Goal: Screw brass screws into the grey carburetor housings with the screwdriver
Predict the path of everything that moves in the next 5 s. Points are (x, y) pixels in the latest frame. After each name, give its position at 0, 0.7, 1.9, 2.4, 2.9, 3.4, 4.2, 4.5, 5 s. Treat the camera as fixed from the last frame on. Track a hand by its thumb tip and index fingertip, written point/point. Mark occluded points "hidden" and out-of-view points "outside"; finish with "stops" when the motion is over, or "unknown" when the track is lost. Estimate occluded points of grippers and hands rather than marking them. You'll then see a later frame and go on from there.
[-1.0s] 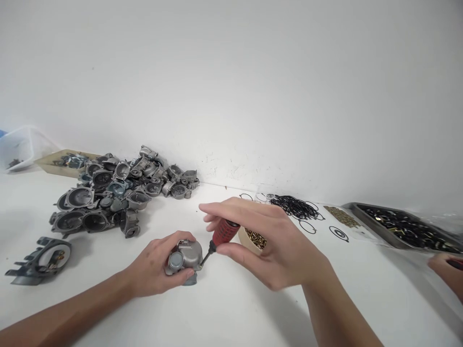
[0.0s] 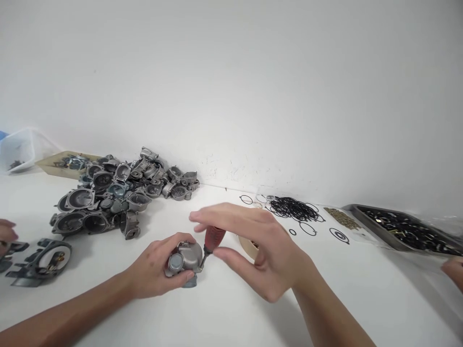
red-handled screwdriver: hidden hidden hidden hidden hidden hidden (275, 215) (282, 227) (283, 247)
left hand: (189, 269)/(192, 247) (189, 269)/(193, 246) (188, 269)/(193, 247) (188, 268)/(193, 246) (187, 269)/(193, 247) (190, 270)/(193, 247) (191, 283)/(197, 234) (183, 295)/(196, 225) (180, 307)/(194, 226)
right hand: (211, 245)/(190, 220) (210, 243)/(196, 222) (212, 237)/(195, 222) (210, 240)/(191, 221) (204, 244)/(192, 229) (201, 243)/(195, 217) (282, 214)/(290, 209) (282, 226)/(285, 221) (251, 241)/(247, 221)

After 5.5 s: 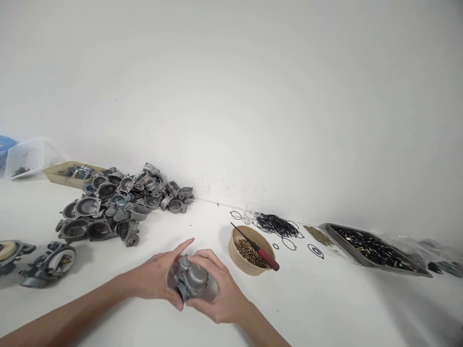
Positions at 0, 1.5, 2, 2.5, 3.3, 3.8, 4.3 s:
grey carburetor with cover: (190, 280) hidden (322, 259) (322, 261) (327, 261) stops
grey carburetor body with float: (49, 265) (49, 265) (49, 265) (49, 265) (57, 265) (61, 265) (104, 272)
left hand: (184, 317)/(191, 237) (173, 299)/(192, 289) (174, 297)/(192, 289) (174, 298)/(192, 289) (115, 245)/(126, 231) (52, 276)/(89, 253) (110, 280)/(135, 259)

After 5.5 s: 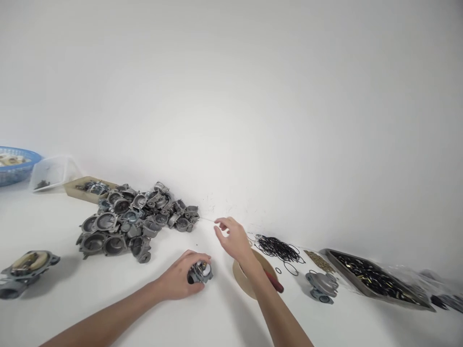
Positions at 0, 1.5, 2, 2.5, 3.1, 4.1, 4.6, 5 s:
red-handled screwdriver: (271, 277) (271, 277) hidden hidden (260, 269) (263, 254) (266, 254) (274, 254)
grey carburetor bowl cover: (184, 225) (218, 249) (208, 261) (203, 261) (203, 265) (198, 275) stops
left hand: (198, 289)/(210, 263) (210, 274)/(205, 259) (208, 274)/(206, 257) (207, 285)/(205, 247) (204, 286)/(203, 255) (196, 291)/(198, 253) (197, 290)/(196, 248) (193, 283)/(197, 250)
right hand: (215, 226)/(214, 225) (209, 243)/(211, 239) (199, 255)/(202, 251) (192, 257)/(197, 251) (263, 269)/(263, 270) (263, 251)/(266, 254) (269, 250)/(271, 253) (278, 250)/(280, 252)

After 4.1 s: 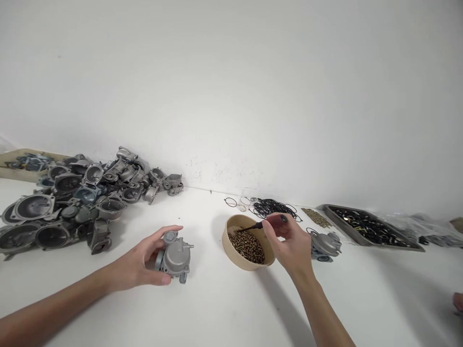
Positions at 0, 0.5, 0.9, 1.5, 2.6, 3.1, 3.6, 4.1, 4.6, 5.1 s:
red-handled screwdriver: (263, 224) (268, 223) (281, 225) (250, 241) (249, 243) (245, 241) (271, 222) (268, 222) (280, 230) (238, 249)
brass screw: hidden hidden (234, 227) (195, 256) (195, 260) hidden hidden hidden hidden hidden
brass screw: hidden hidden hidden hidden hidden hidden hidden hidden (224, 237) (181, 279)
left hand: (170, 280)/(180, 228) (170, 280)/(178, 222) (166, 270)/(179, 225) (165, 251)/(182, 236) (167, 266)/(183, 236) (166, 268)/(181, 234) (169, 284)/(176, 229) (169, 287)/(176, 229) (167, 293)/(180, 234) (168, 294)/(181, 234)
right hand: (264, 219)/(267, 221) (271, 217)/(274, 220) (286, 218)/(287, 220) (260, 232)/(258, 234) (259, 234)/(256, 236) (257, 233)/(254, 234) (273, 215)/(276, 219) (270, 216)/(273, 219) (287, 223)/(287, 223) (251, 237)/(246, 239)

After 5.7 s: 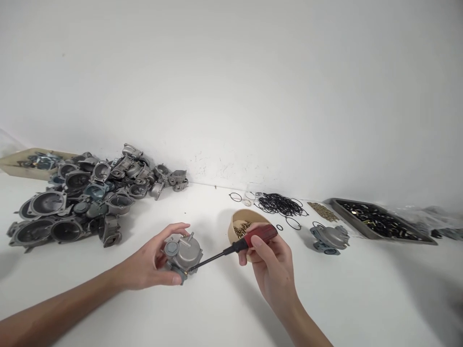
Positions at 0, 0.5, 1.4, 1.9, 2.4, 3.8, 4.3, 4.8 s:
red-handled screwdriver: (242, 244) (243, 246) (245, 244) (253, 239) (256, 235) (204, 231) (205, 233) (200, 232)
left hand: (181, 284)/(188, 229) (185, 283)/(186, 228) (188, 280)/(186, 229) (182, 279)/(185, 228) (175, 258)/(189, 229) (187, 292)/(195, 247) (186, 291)/(194, 249) (187, 290)/(192, 250)
right hand: (253, 231)/(248, 235) (254, 233)/(249, 237) (256, 231)/(252, 236) (262, 227)/(258, 231) (267, 226)/(262, 228) (208, 229)/(192, 198) (210, 232)/(193, 205) (202, 232)/(186, 209)

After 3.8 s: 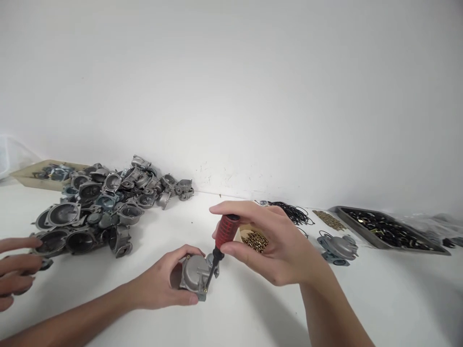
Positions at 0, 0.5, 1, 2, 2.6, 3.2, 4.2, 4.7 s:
red-handled screwdriver: (221, 245) (220, 246) (216, 245) (209, 254) (214, 256) (216, 255) (215, 259) (215, 253)
right hand: (223, 242)/(209, 214) (224, 245)/(210, 220) (217, 245)/(202, 223) (220, 250)/(192, 237) (222, 248)/(202, 238) (225, 245)/(207, 237) (227, 255)/(205, 248) (217, 256)/(197, 238)

